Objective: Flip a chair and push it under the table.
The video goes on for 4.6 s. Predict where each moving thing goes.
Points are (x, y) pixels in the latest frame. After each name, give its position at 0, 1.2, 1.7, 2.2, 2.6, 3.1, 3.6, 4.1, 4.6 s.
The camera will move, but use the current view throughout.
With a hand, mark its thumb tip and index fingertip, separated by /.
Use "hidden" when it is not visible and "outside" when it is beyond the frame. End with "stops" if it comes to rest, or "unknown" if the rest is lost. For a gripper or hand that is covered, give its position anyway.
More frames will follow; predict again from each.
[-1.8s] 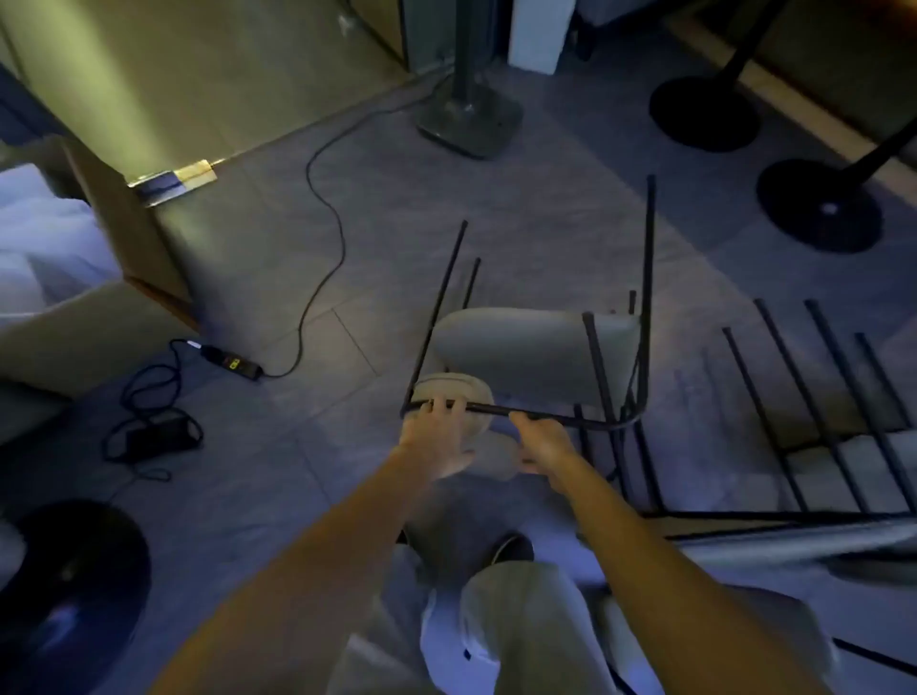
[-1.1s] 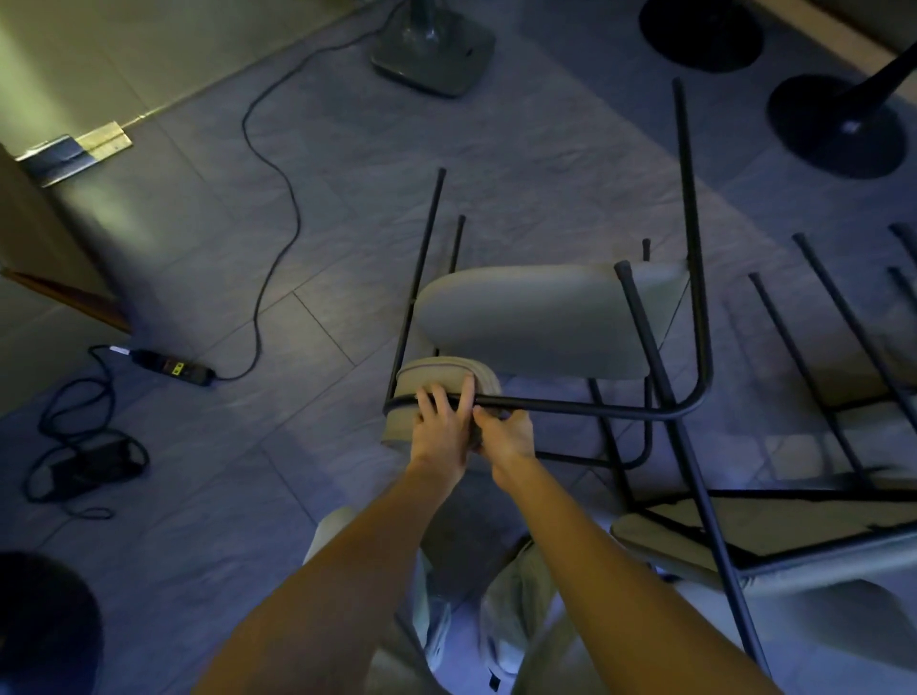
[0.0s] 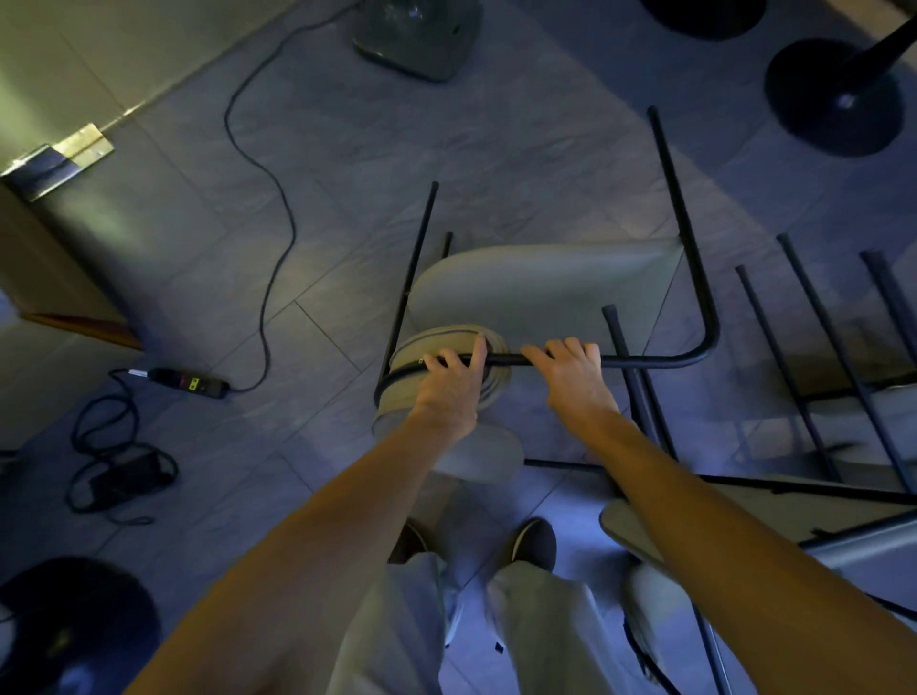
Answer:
beige padded chair with black metal frame: (537, 304) (569, 53) outside outside outside outside outside outside outside
left hand: (470, 407)/(477, 333) outside outside outside outside outside outside outside outside
right hand: (571, 377)/(537, 356) outside outside outside outside outside outside outside outside

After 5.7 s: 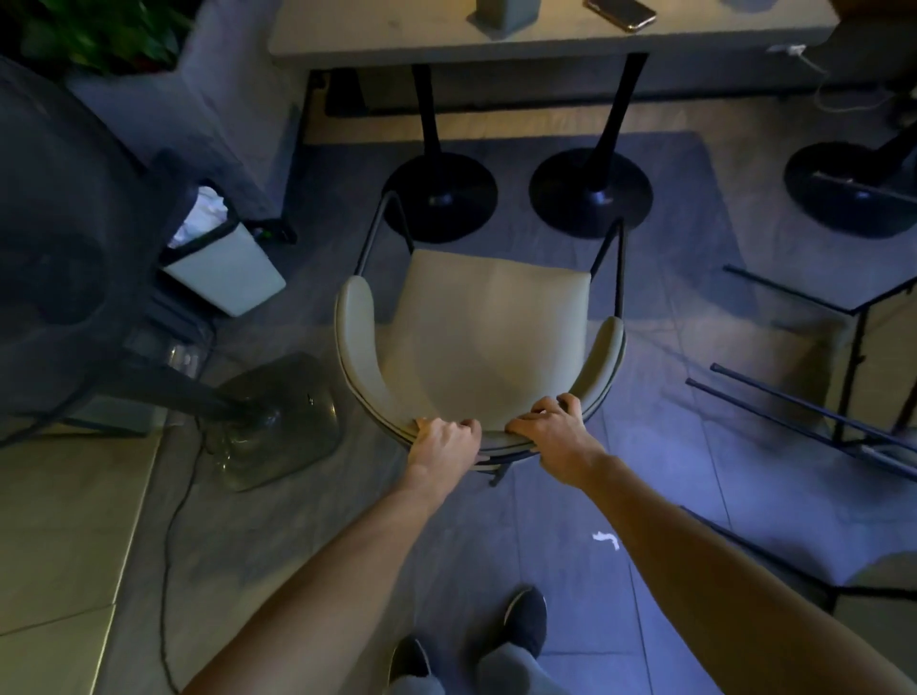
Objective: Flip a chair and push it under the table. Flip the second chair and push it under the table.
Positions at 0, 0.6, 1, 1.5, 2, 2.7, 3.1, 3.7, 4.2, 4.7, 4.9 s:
beige padded chair with black metal frame: (484, 344) (441, 237) (418, 200) (403, 164) (371, 156) (348, 145) (397, 232) (397, 232) (397, 232) hidden hidden
left hand: (472, 443)/(461, 420) (467, 317)/(449, 308) (431, 274)/(419, 266) (417, 236)/(407, 227) (364, 232)/(362, 217) (371, 217)/(366, 199) (478, 221)/(477, 195) outside/(907, 652) outside outside outside
right hand: (552, 442)/(510, 425) (508, 304)/(478, 299) (486, 251)/(458, 251) (465, 209)/(439, 207) (416, 208)/(394, 204) (389, 215)/(379, 199) (473, 215)/(490, 183) outside outside outside outside

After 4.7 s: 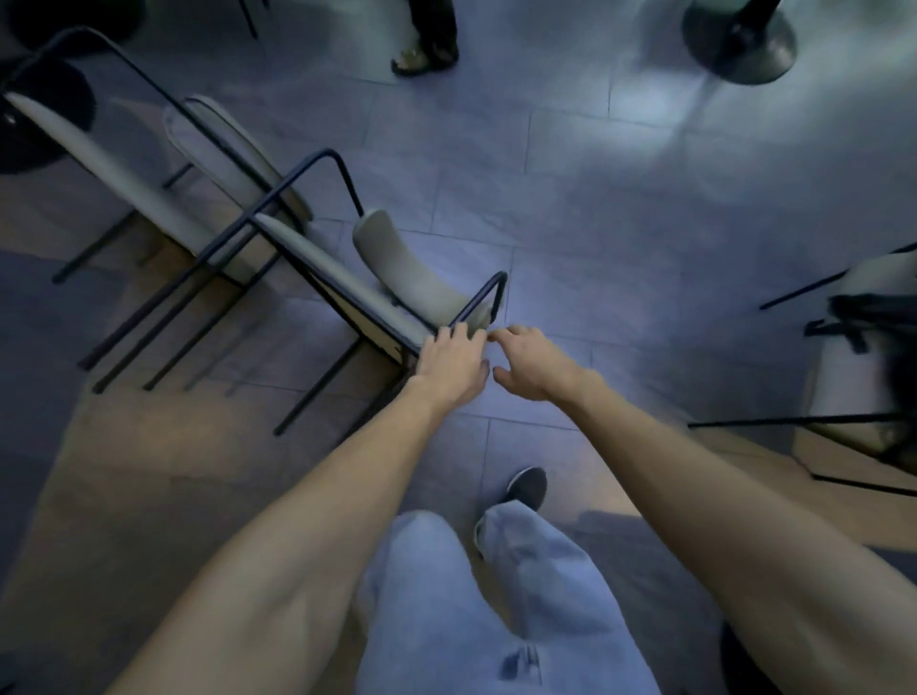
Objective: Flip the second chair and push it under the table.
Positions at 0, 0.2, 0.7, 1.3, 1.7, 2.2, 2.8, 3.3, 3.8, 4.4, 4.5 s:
beige padded chair with black metal frame: (358, 294) (358, 294) (358, 294) (358, 309) (428, 330) (443, 341) (443, 319) (443, 302) (433, 297) (425, 294) (413, 291)
left hand: (488, 358)/(478, 337) (524, 328)/(511, 305) (520, 303)/(514, 287) (511, 306)/(501, 311) (545, 299)/(532, 296) (544, 273)/(536, 256) (556, 262)/(543, 232) (549, 285)/(562, 269) (552, 345)/(570, 313) (550, 362)/(565, 342) (538, 363)/(556, 340)
right hand: (495, 367)/(496, 336) (528, 332)/(525, 304) (537, 296)/(523, 290) (538, 301)/(521, 297) (549, 304)/(546, 305) (556, 281)/(549, 277) (553, 224)/(538, 198) (562, 302)/(558, 284) (542, 353)/(570, 326) (545, 369)/(565, 352) (535, 367)/(555, 353)

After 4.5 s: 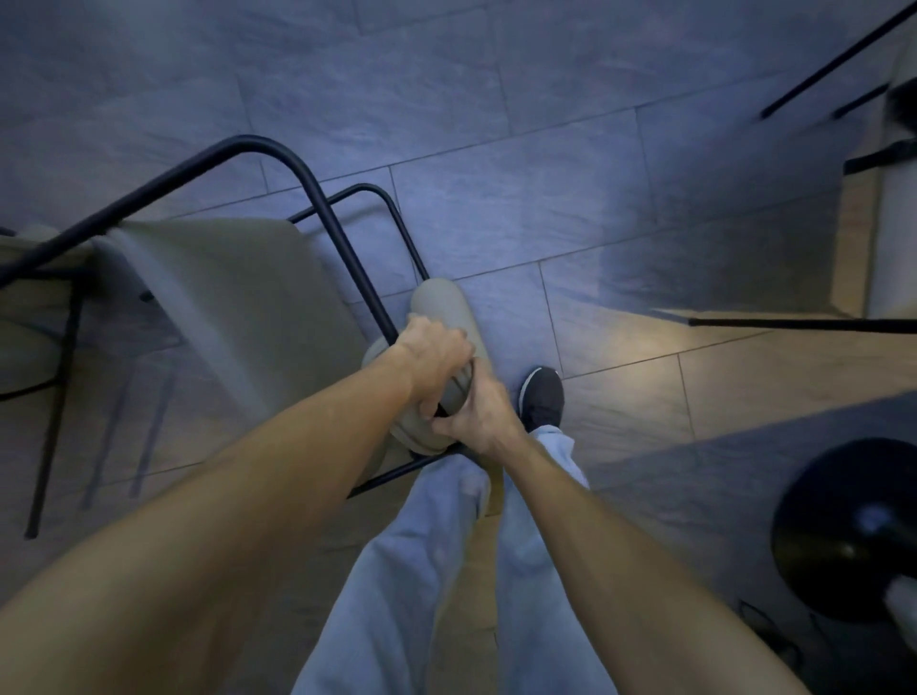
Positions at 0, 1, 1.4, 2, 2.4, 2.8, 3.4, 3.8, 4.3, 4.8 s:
beige padded chair with black metal frame: (258, 315) (90, 649) outside outside outside outside outside outside outside outside
left hand: (426, 414)/(449, 354) outside/(284, 619) outside outside outside outside outside outside outside outside
right hand: (422, 425)/(455, 373) outside/(333, 620) outside outside outside outside outside outside outside outside

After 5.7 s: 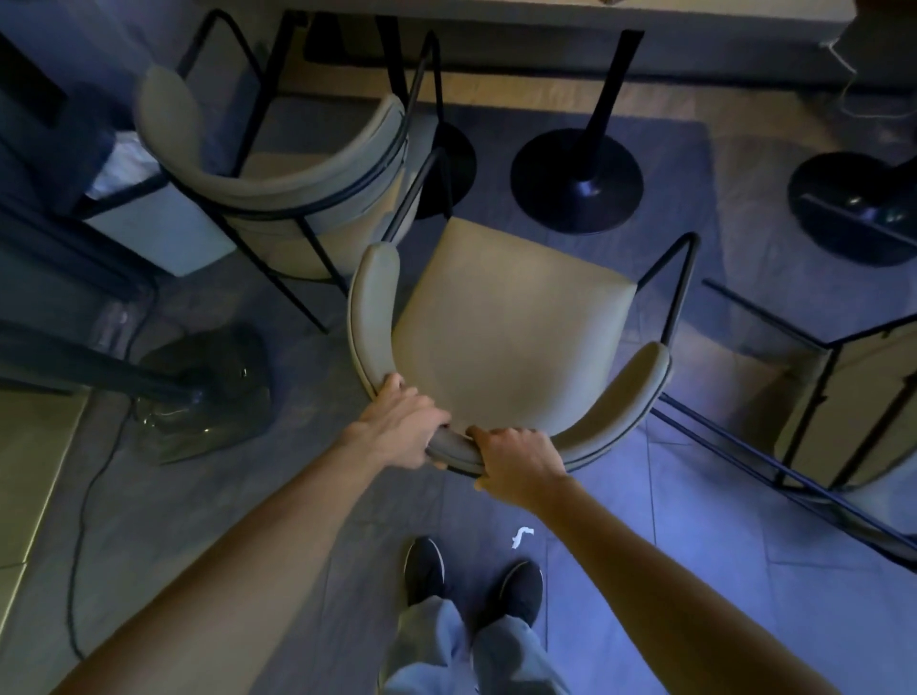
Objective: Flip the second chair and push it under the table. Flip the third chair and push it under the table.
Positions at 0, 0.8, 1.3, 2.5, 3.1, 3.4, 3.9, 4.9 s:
beige padded chair with black metal frame: (509, 337) (520, 297) (522, 248) (519, 209) (513, 230) stops
beige padded chair with black metal frame: (857, 416) (857, 416) (857, 416) (857, 416) (857, 416) (857, 416) (857, 416) (871, 369)
left hand: (442, 458)/(434, 432) (492, 403)/(474, 380) (537, 314)/(509, 300) (587, 274)/(583, 242) outside outside outside outside
right hand: (474, 474)/(471, 438) (535, 407)/(513, 374) (572, 314)/(545, 290) (589, 275)/(591, 243) outside outside outside outside

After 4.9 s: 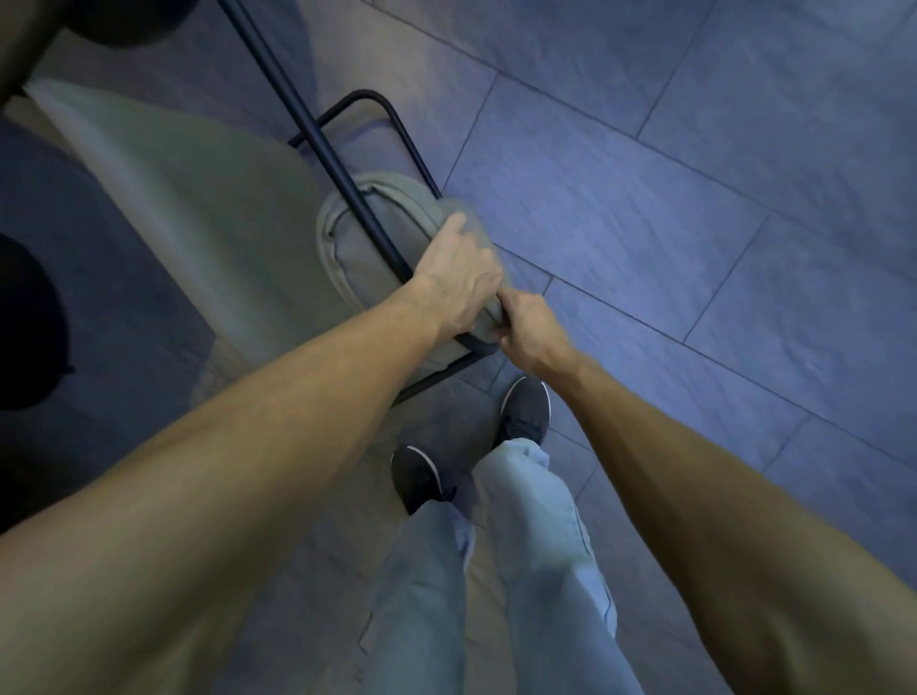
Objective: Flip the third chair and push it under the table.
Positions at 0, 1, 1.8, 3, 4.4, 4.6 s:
beige padded chair with black metal frame: (244, 229) (45, 375) outside outside outside outside
left hand: (477, 310)/(472, 283) outside outside outside outside outside
right hand: (505, 332)/(490, 308) (139, 605)/(128, 536) (36, 687)/(1, 645) outside outside outside

